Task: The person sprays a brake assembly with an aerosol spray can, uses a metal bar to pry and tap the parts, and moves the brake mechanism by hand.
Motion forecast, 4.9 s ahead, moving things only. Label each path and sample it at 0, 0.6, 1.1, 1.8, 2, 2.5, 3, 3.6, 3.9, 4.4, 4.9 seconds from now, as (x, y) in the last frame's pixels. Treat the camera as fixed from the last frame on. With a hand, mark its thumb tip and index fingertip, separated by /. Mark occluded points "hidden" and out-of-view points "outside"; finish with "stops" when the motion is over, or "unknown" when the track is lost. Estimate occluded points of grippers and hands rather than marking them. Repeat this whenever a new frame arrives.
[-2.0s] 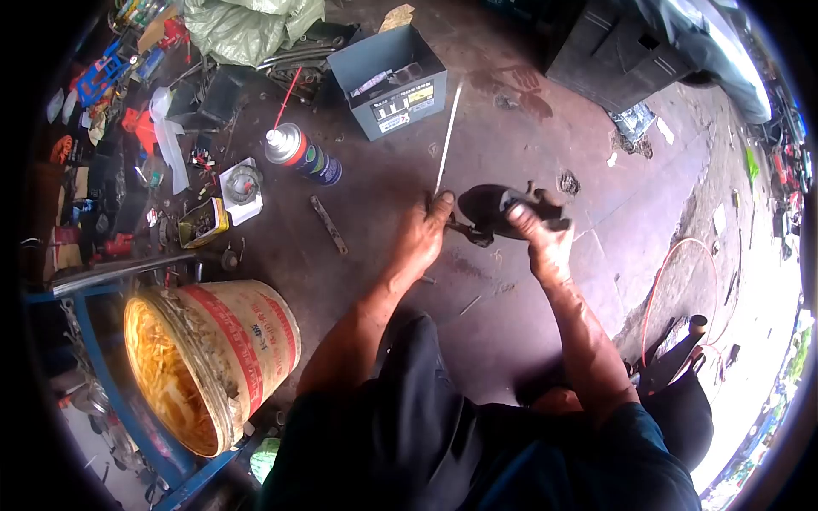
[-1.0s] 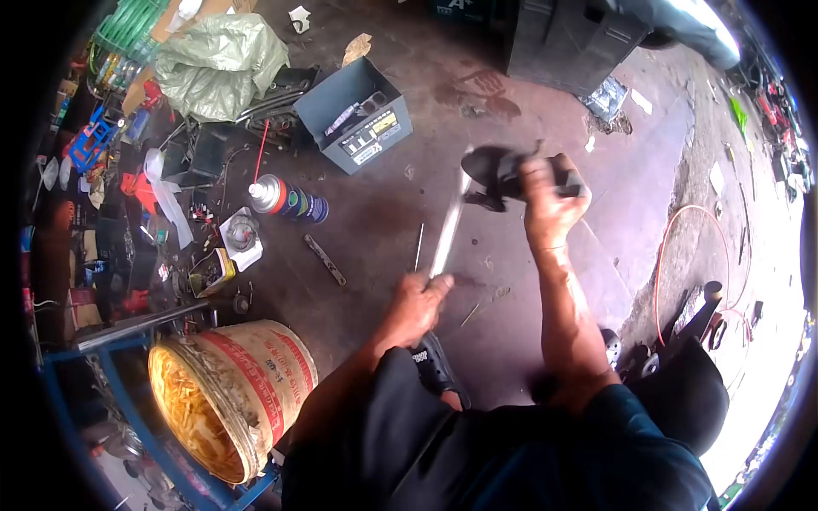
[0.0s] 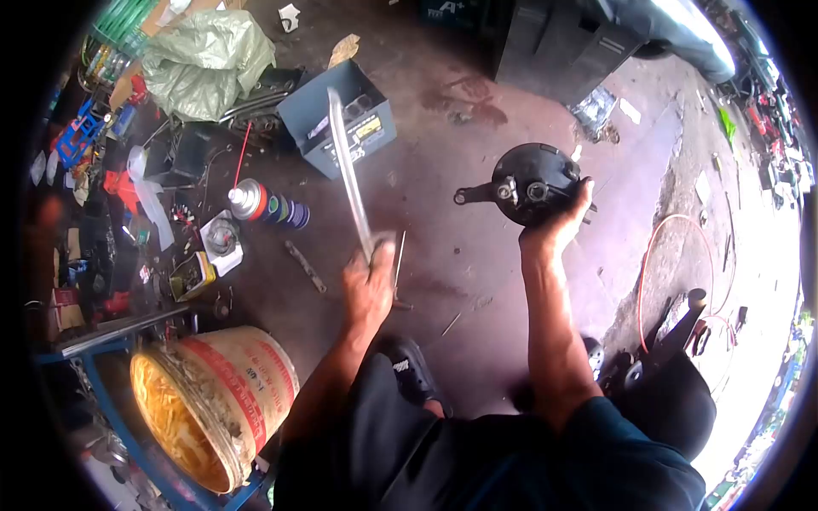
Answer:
round drum brake plate with lever arm: (534, 184) (459, 224) (471, 257) (494, 211) (510, 210) (518, 224) (473, 214) (465, 231) (475, 223) (491, 204) (492, 202)
long flat metal bar: (350, 179) (376, 200) (392, 221) (432, 233) (163, 231) (350, 168) (360, 173) (410, 167) (368, 132) (152, 256) (398, 222)
left hand: (394, 245)/(399, 242) (401, 229)/(406, 221) (405, 237)/(410, 244) (437, 285)/(431, 300) (273, 221)/(298, 236) (390, 219)/(400, 221) (407, 224)/(412, 218) (397, 232)/(391, 220) (348, 206)/(352, 203) (297, 268)/(317, 277) (386, 276)/(382, 282)
right hand: (589, 186)/(564, 174) (484, 256)/(518, 194) (488, 288)/(480, 229) (536, 192)/(530, 199) (553, 190)/(538, 195) (576, 204)/(552, 207) (527, 195)/(501, 188) (470, 233)/(476, 228) (474, 231)/(491, 220) (494, 211)/(506, 198) (491, 212)/(504, 193)

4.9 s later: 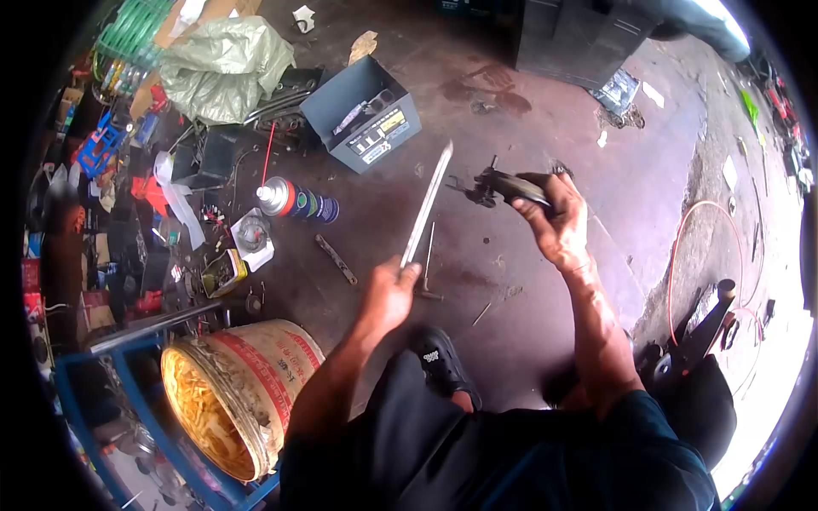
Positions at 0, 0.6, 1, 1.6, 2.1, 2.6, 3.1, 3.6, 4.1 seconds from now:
round drum brake plate with lever arm: (516, 189) (517, 205) (478, 231) (492, 214) (511, 202) (521, 190) (516, 211) (461, 239) (480, 230)
long flat metal bar: (424, 212) (383, 182) (425, 159) (401, 184) (431, 176) (158, 237) (393, 168) (386, 138) (399, 123)
left hand: (413, 266)/(410, 272) (397, 245)/(397, 235) (429, 222)/(428, 208) (409, 238)/(407, 235) (415, 249)/(415, 258) (270, 203)/(289, 235) (403, 205)/(418, 229) (420, 226)/(419, 226) (401, 199)/(402, 207)
right hand: (515, 199)/(528, 179) (542, 184)/(528, 193) (541, 192)/(492, 213) (506, 227)/(505, 206) (520, 210)/(520, 186) (535, 200)/(535, 173) (540, 219)/(530, 187) (549, 242)/(500, 211) (492, 245)/(489, 237)

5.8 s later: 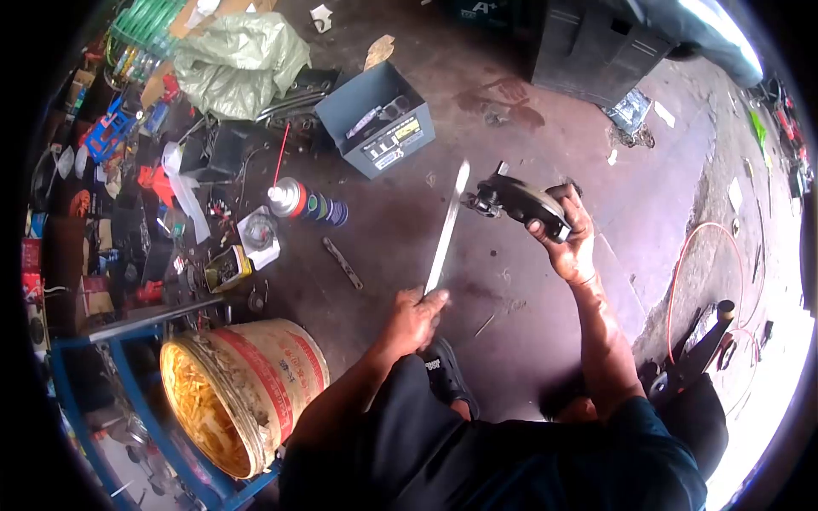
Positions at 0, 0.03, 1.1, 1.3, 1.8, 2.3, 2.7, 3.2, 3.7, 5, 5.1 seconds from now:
round drum brake plate with lever arm: (523, 203) (522, 204) (478, 247) (469, 239) (474, 259) (494, 244) (507, 241) (525, 227) (525, 233) (519, 228) (497, 243)
long flat metal bar: (445, 235) (439, 235) (421, 181) (389, 175) (415, 186) (446, 228) (410, 212) (147, 273) (445, 242) (401, 306) (403, 306)
left hand: (408, 284)/(414, 294) (424, 287)/(427, 299) (436, 238)/(426, 234) (420, 228)/(420, 233) (436, 243)/(435, 249) (425, 281)/(424, 279) (402, 267)/(396, 276) (343, 268)/(352, 274) (428, 299)/(422, 313) (408, 317)/(388, 290) (443, 293)/(432, 262)
right hand: (525, 224)/(536, 204) (524, 224)/(535, 203) (505, 236)/(483, 243) (514, 229)/(488, 226) (489, 275)/(490, 241) (508, 251)/(512, 236) (521, 243)/(529, 228) (539, 237)/(545, 219) (543, 247)/(546, 229) (544, 223)/(529, 207) (525, 231)/(511, 221)

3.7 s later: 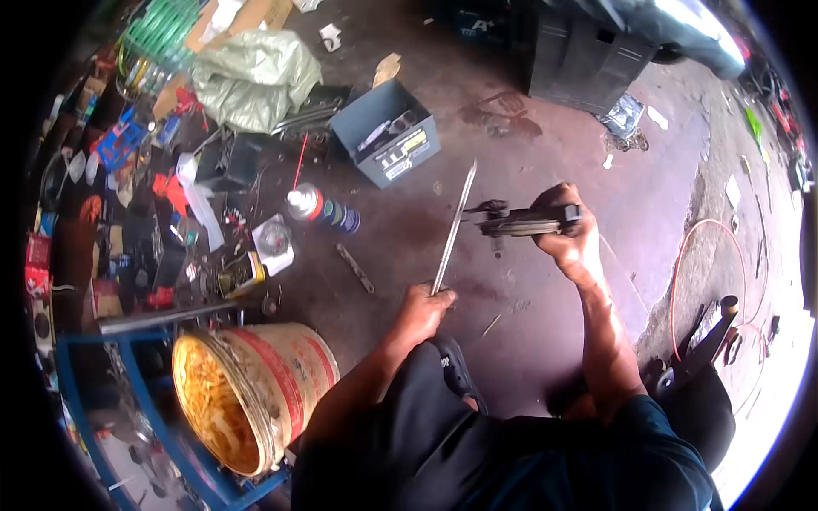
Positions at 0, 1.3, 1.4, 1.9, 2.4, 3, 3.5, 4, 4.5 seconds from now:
round drum brake plate with lever arm: (524, 222) (520, 223) (500, 237) (498, 247) (506, 253) (479, 241) (491, 234) (573, 203) (642, 249)
long flat metal bar: (452, 235) (412, 299) (414, 300) (428, 300) (428, 300) (428, 300) (428, 300) (410, 313) (485, 178)
left hand: (438, 290)/(433, 304) (419, 311)/(400, 287) (452, 282)/(441, 256) (506, 296)/(501, 287) (508, 302)/(506, 294) (447, 252)/(450, 246) (424, 279)/(417, 270) (400, 351)/(394, 338) (441, 247)/(437, 241)
right hand: (541, 235)/(543, 218) (542, 217)/(528, 205) (525, 225)/(512, 217) (505, 215)/(521, 194) (521, 210)/(507, 200) (503, 239)/(519, 222) (501, 246)/(508, 233) (573, 209)/(572, 201) (651, 251)/(647, 251)

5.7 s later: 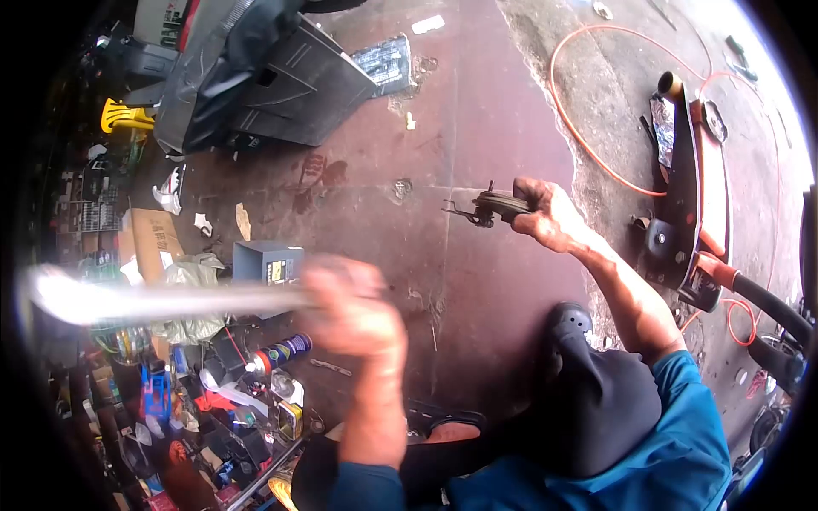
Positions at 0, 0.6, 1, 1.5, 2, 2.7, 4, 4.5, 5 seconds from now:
round drum brake plate with lever arm: (504, 206) (549, 196) (558, 191) (539, 184) (502, 252) (496, 270) (515, 241) (545, 211) (555, 182)
long flat metal bar: (192, 301) (299, 160) (232, 184) (407, 237) (432, 204) (440, 214) (456, 261) (320, 190) (429, 264)
left hand: (348, 245)/(372, 268) (395, 245)/(407, 269) (367, 239)/(376, 270) (433, 278)/(432, 282) (478, 254)/(469, 258) (459, 251)/(461, 266) (453, 304)/(451, 314) (400, 262)/(408, 285) (435, 306)/(429, 308)
right hand: (522, 224)/(523, 210) (566, 213)/(584, 205) (579, 208)/(584, 196) (564, 181)/(548, 172) (537, 213)/(504, 234) (514, 273)/(503, 241) (532, 253)/(542, 220) (565, 213)/(559, 185) (579, 176)/(568, 163)

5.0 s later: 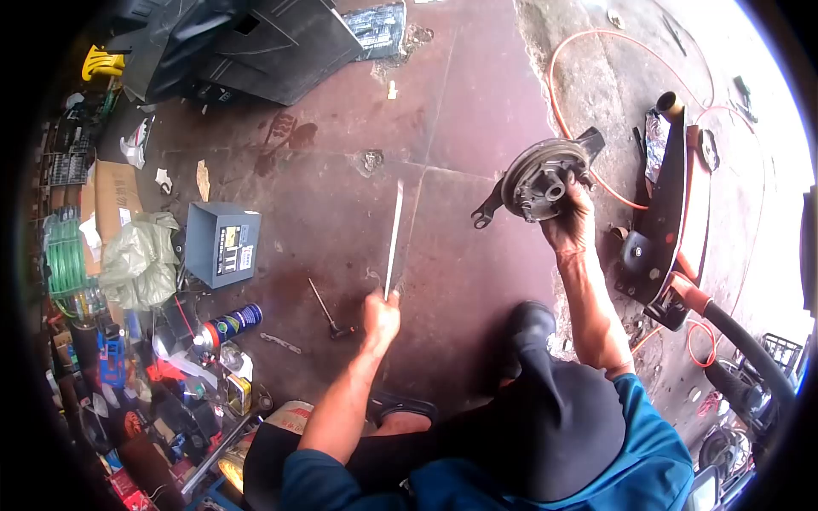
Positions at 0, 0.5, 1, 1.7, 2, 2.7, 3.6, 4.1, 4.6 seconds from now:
round drum brake plate with lever arm: (544, 179) (470, 238) (474, 251) (469, 246) (469, 240) (492, 235) (474, 251) (458, 248) (438, 294)
long flat metal bar: (392, 245) (399, 268) (410, 306) stops
left hand: (394, 291)/(388, 292) (476, 292)/(470, 267) (500, 299)/(486, 268) (492, 267)/(442, 244) (486, 275)/(464, 253) (488, 291)/(457, 260) (464, 306)/(466, 299) (464, 307)/(465, 304) (458, 340)/(459, 339)
right hand: (572, 177)/(562, 161) (488, 221)/(491, 190) (480, 201)/(479, 193) (504, 206)/(466, 218) (492, 197)/(458, 213) (519, 188)/(494, 203) (499, 209)/(479, 220) (485, 202)/(462, 224) (431, 254)/(448, 238)

